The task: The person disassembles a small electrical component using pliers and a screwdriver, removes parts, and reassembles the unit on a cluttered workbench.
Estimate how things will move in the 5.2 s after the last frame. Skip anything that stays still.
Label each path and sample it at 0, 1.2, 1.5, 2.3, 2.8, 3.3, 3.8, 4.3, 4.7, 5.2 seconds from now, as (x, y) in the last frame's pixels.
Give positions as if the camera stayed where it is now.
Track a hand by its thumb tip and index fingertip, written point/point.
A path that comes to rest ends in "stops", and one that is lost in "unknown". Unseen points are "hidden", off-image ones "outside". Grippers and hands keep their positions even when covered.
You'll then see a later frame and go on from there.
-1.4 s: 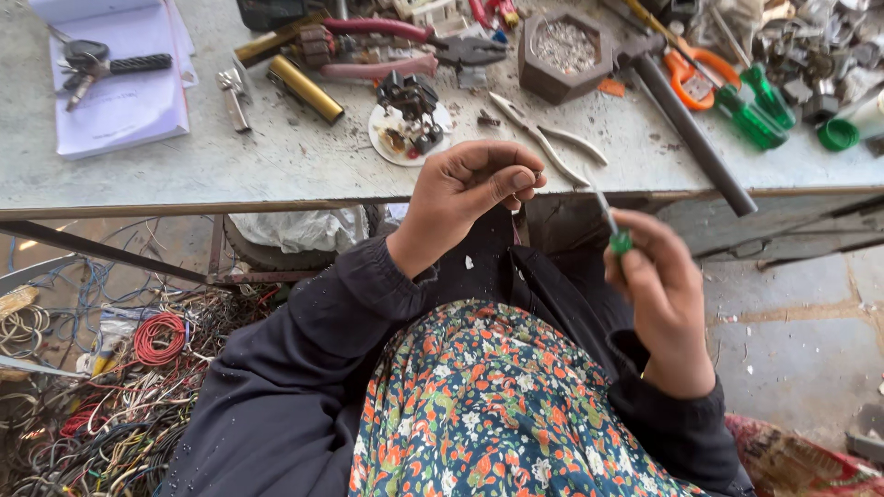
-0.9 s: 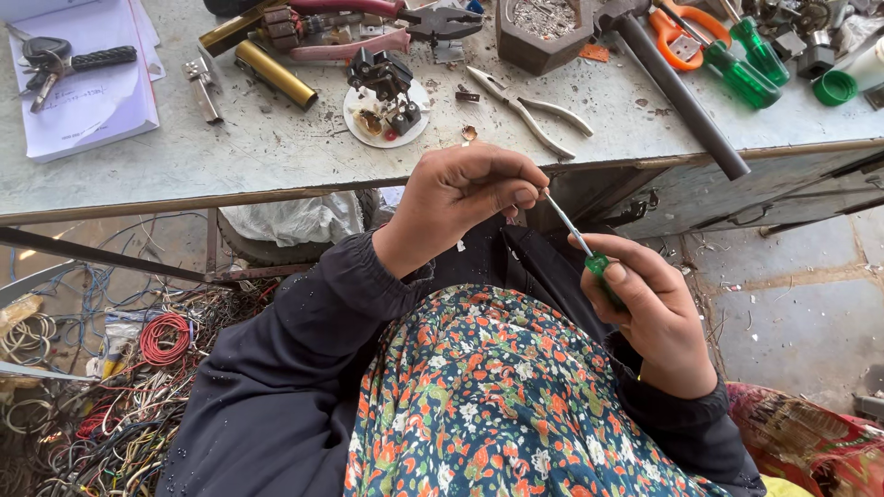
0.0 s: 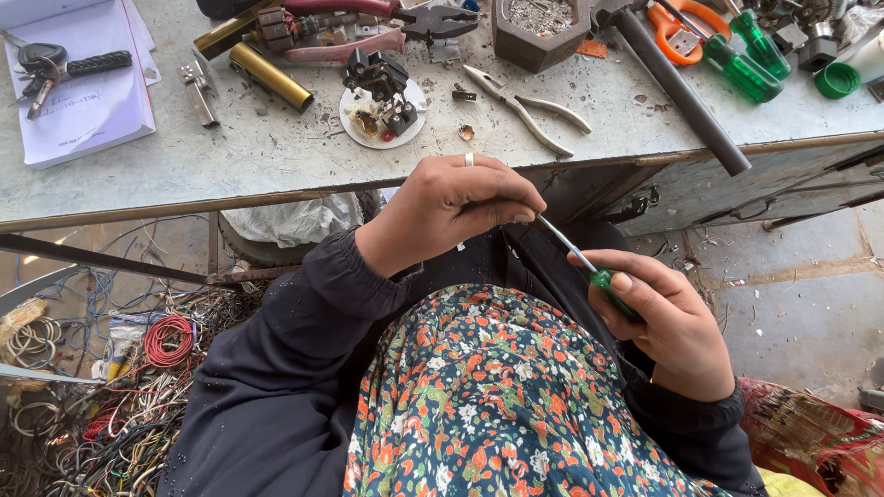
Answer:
small green-handled screwdriver: (599, 277) (586, 265) (584, 260) (716, 302) (828, 482) (758, 415) (644, 305) (415, 306) (419, 305) (463, 253)
left hand: (525, 218)/(535, 201) (530, 212)/(538, 195) (528, 204)/(538, 192) (576, 282)/(593, 267) (364, 219)/(372, 240) (480, 276)/(486, 276) (404, 288)/(398, 283) (410, 311)/(403, 314) (397, 300)/(406, 319) (446, 290)/(456, 298)
right hand: (621, 276)/(583, 259) (600, 276)/(591, 240) (601, 269)/(594, 236) (664, 288)/(673, 275) (804, 473)/(817, 475) (730, 442)/(728, 439) (645, 309)/(640, 271) (493, 328)/(458, 297) (494, 326)/(461, 303) (531, 278)/(504, 249)

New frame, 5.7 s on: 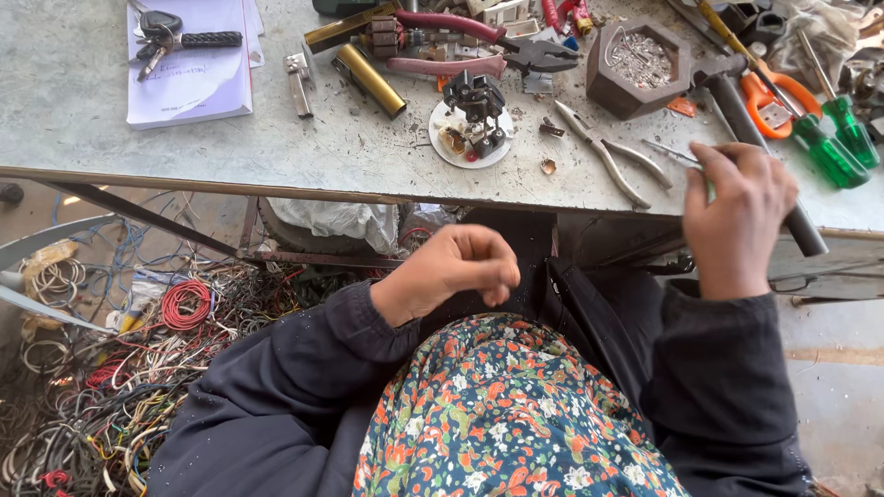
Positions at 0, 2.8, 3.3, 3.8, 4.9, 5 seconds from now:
small green-handled screwdriver: (691, 163) (729, 183) stops
round white base plate: (470, 134) (473, 150) (544, 269) (551, 267) (569, 266) (546, 267)
black electrical component assembly: (475, 106) (449, 121) (543, 247) (543, 228) (595, 248) (577, 254)
left hand: (506, 272)/(508, 276) (452, 138)/(436, 102) (557, 288)/(548, 217) (555, 290)/(561, 216) (552, 297)/(538, 212) (551, 295)/(540, 209)
right hand: (693, 180)/(692, 160) (750, 366)/(766, 337) (569, 300)/(574, 239) (610, 292)/(573, 285) (592, 306)/(599, 307) (569, 312)/(581, 307)

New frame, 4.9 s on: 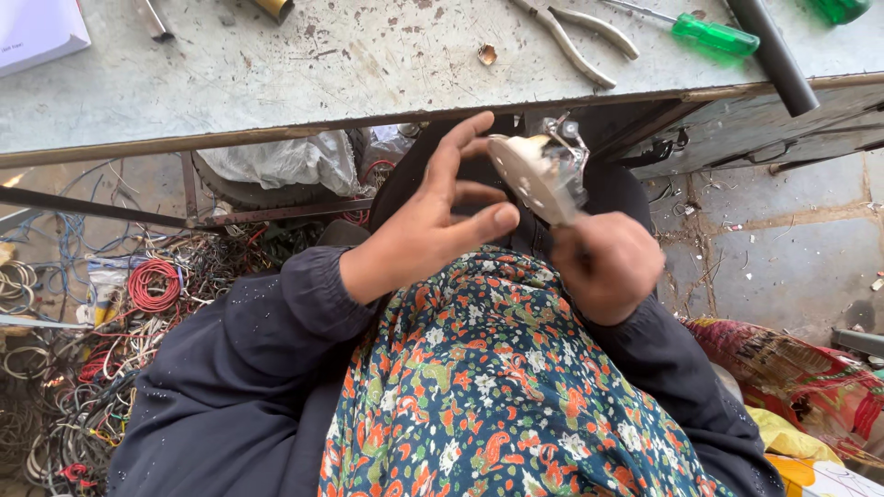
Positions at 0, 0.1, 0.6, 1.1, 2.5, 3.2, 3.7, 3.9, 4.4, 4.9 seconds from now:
small green-handled screwdriver: (691, 29) (691, 29) (691, 29) (691, 29) (530, 255) (558, 247) (499, 220) (532, 236) (508, 232) (528, 249)
round white base plate: (530, 179) (501, 184) (483, 185) (492, 204) (441, 161) (460, 188) (454, 173) stops
black electrical component assembly: (564, 155) (543, 164) (529, 198) (519, 222) (486, 180) (501, 204) (493, 184) (490, 184) (496, 180) (501, 192)
left hand: (507, 217)/(483, 120) (502, 215)/(485, 115) (440, 166)/(498, 113) (459, 148)/(533, 163) (458, 161)/(478, 109) (480, 171)/(501, 154) (448, 131)/(489, 140) (447, 131)/(486, 148) (481, 193)/(480, 133) (477, 195)/(487, 135)
right hand: (561, 221)/(567, 220) (535, 231)/(545, 223) (503, 258)/(542, 234) (497, 261)/(540, 177) (535, 273)/(507, 232) (562, 268)/(529, 225) (543, 264)/(510, 216) (531, 266)/(501, 213) (531, 262)/(518, 229) (528, 261)/(504, 235)

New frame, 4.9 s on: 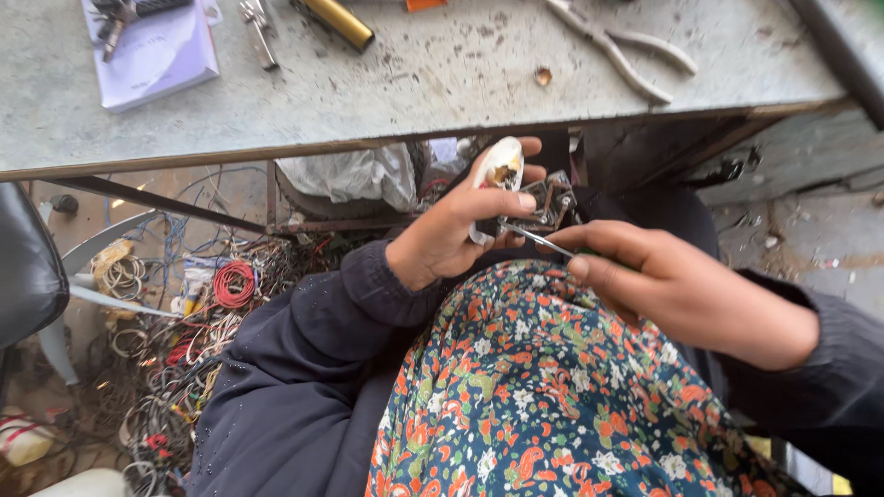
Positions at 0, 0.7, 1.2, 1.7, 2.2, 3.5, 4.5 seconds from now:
small green-handled screwdriver: (569, 254) (565, 218) (605, 212) (610, 212) (601, 216) (586, 223) (584, 216)
round white base plate: (496, 185) (498, 178) (498, 178) (498, 177) (492, 172) (483, 173) (477, 172)
black electrical component assembly: (544, 203) (551, 176) (547, 175) (548, 175) (539, 170) (530, 167) (525, 163)
left hand: (521, 205)/(531, 150) (516, 200)/(543, 135) (512, 190)/(538, 139) (518, 188)/(536, 139) (509, 184)/(525, 133) (500, 183)/(515, 128) (496, 179)/(510, 124)
right hand: (570, 268)/(546, 244) (593, 260)/(571, 204) (601, 244)/(610, 200) (602, 244)/(614, 199) (593, 248)/(605, 206) (580, 248)/(590, 208) (596, 250)/(570, 216)

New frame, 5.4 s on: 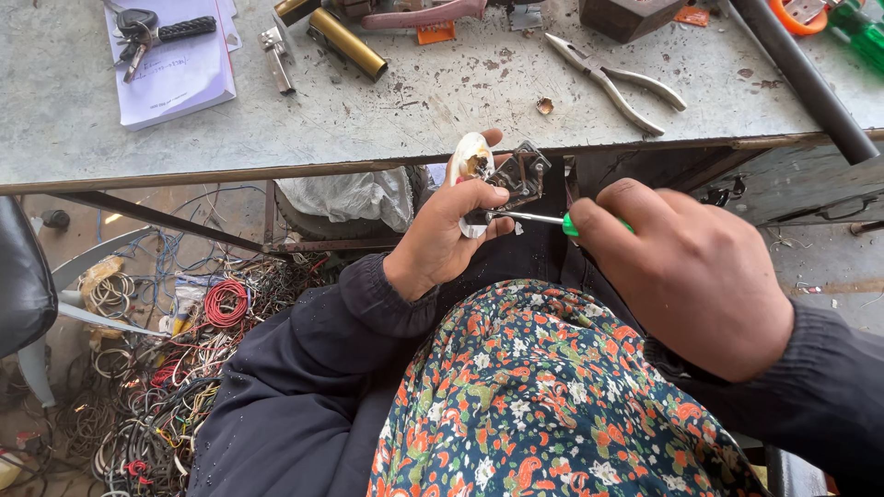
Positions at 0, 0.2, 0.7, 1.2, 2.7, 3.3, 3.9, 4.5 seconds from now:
small green-handled screwdriver: (570, 224) (574, 220) (609, 123) (624, 82) (722, 52) stops
round white base plate: (471, 179) (471, 178) (470, 51) outside outside outside stops
black electrical component assembly: (517, 177) (517, 173) (528, 56) hidden (575, 24) (594, 13) (581, 45) (610, 14)
left hand: (493, 193)/(497, 135) (492, 192)/(498, 133) (507, 89)/(495, 7) (593, 25)/outside outside outside (581, 20)/outside (578, 25)/outside
right hand: (596, 253)/(584, 220) (576, 244)/(585, 206) (606, 147)/(611, 109) (616, 98)/(628, 75) (606, 17)/outside (620, 17)/(605, 22) (609, 33)/(612, 0) (605, 54)/(617, 44)

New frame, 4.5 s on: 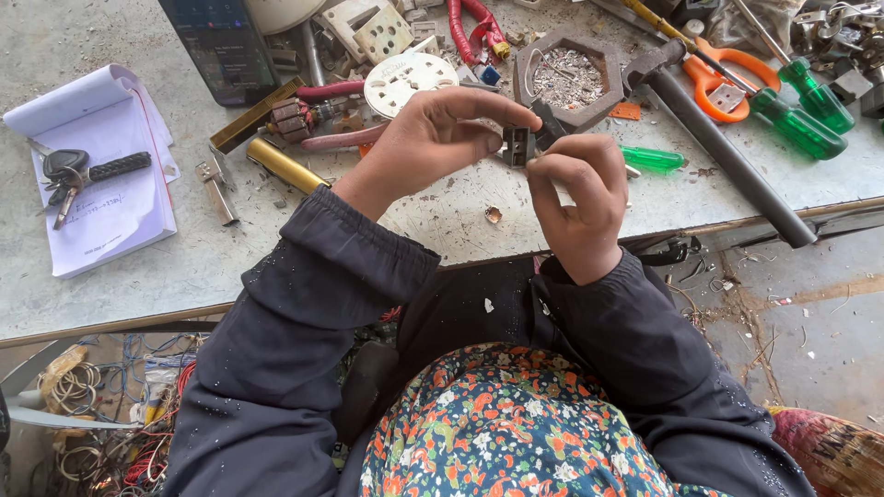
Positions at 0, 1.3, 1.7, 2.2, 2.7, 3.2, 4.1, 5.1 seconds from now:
black electrical component assembly: (530, 135) (517, 178) (524, 175) (522, 175) (527, 143) (551, 170) (543, 164) (520, 161)
left hand: (501, 145)/(528, 114) (507, 131)/(507, 129) (508, 136)/(518, 117) (511, 161)/(533, 125) (504, 138)/(518, 94) (507, 189)/(528, 134) (503, 175)/(518, 140) (496, 177)/(509, 133)
right hand: (532, 166)/(541, 166) (539, 154)/(536, 129) (549, 149)/(542, 126) (549, 151)/(546, 127) (511, 180)/(538, 132) (594, 170)/(563, 158) (536, 190)/(559, 139) (512, 203)/(542, 142)

